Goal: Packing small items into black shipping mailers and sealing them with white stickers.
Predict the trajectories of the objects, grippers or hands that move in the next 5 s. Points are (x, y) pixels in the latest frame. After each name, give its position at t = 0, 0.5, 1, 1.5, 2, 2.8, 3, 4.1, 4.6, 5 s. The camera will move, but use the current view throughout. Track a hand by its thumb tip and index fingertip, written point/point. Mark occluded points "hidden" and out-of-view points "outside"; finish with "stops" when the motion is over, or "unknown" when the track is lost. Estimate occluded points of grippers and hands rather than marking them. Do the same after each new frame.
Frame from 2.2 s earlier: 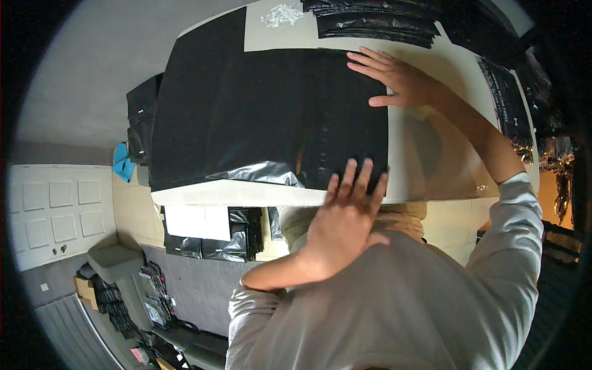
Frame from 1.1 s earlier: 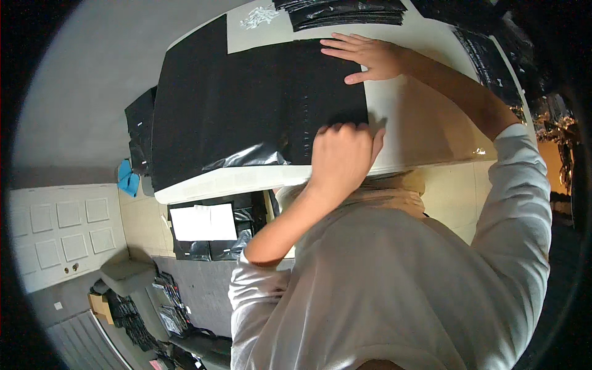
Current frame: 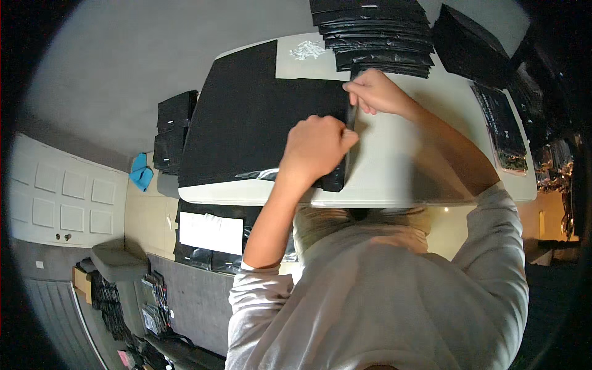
black plastic mailer: (289, 125) (290, 127) (328, 127) (362, 128) (364, 131) (363, 86) (376, 97) (374, 137) (381, 135) (380, 138)
left hand: (348, 133)/(336, 139) (260, 143)/(248, 146) (319, 168)/(311, 166) (316, 134)/(306, 140) (311, 119)/(302, 112) (272, 64)/(268, 59) (279, 63)/(269, 59) (318, 104)/(309, 92) (327, 151)/(328, 142) (309, 147)/(322, 141)
right hand: (343, 87)/(358, 106) (326, 142)/(321, 121) (354, 120)/(352, 98) (404, 113)/(402, 107) (386, 81)/(387, 80) (446, 69)/(452, 66) (454, 72)/(459, 72) (418, 105)/(420, 97) (440, 154)/(436, 146) (439, 156)/(439, 151)

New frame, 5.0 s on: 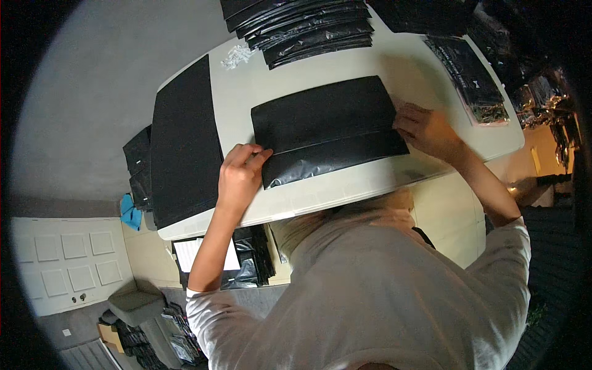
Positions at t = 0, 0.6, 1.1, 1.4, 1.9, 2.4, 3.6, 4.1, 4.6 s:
left hand: (258, 160)/(269, 150) (258, 168)/(271, 159) (258, 168)/(271, 161) (258, 171)/(276, 161) (326, 100)/(317, 83) (316, 114)/(277, 92) (236, 65)/(232, 68) (235, 81)/(233, 86) (313, 118)/(302, 127)
right hand: (402, 130)/(400, 125) (409, 128)/(405, 125) (374, 120)/(370, 112) (328, 147)/(319, 112) (330, 116)/(322, 93) (357, 132)/(370, 82) (399, 128)/(388, 79) (395, 112)/(387, 80) (397, 108)/(387, 84)

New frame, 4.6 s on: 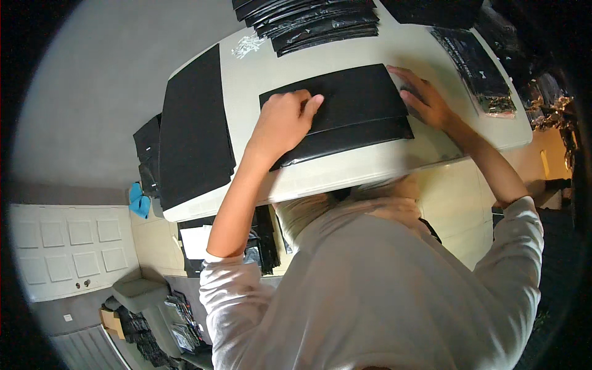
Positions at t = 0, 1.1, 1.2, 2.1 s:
small white sticker: hidden (310, 126) (313, 127) (321, 121)
left hand: (319, 100)/(309, 110) (304, 119)/(299, 115) (311, 126)/(297, 129) (309, 123)/(310, 115)

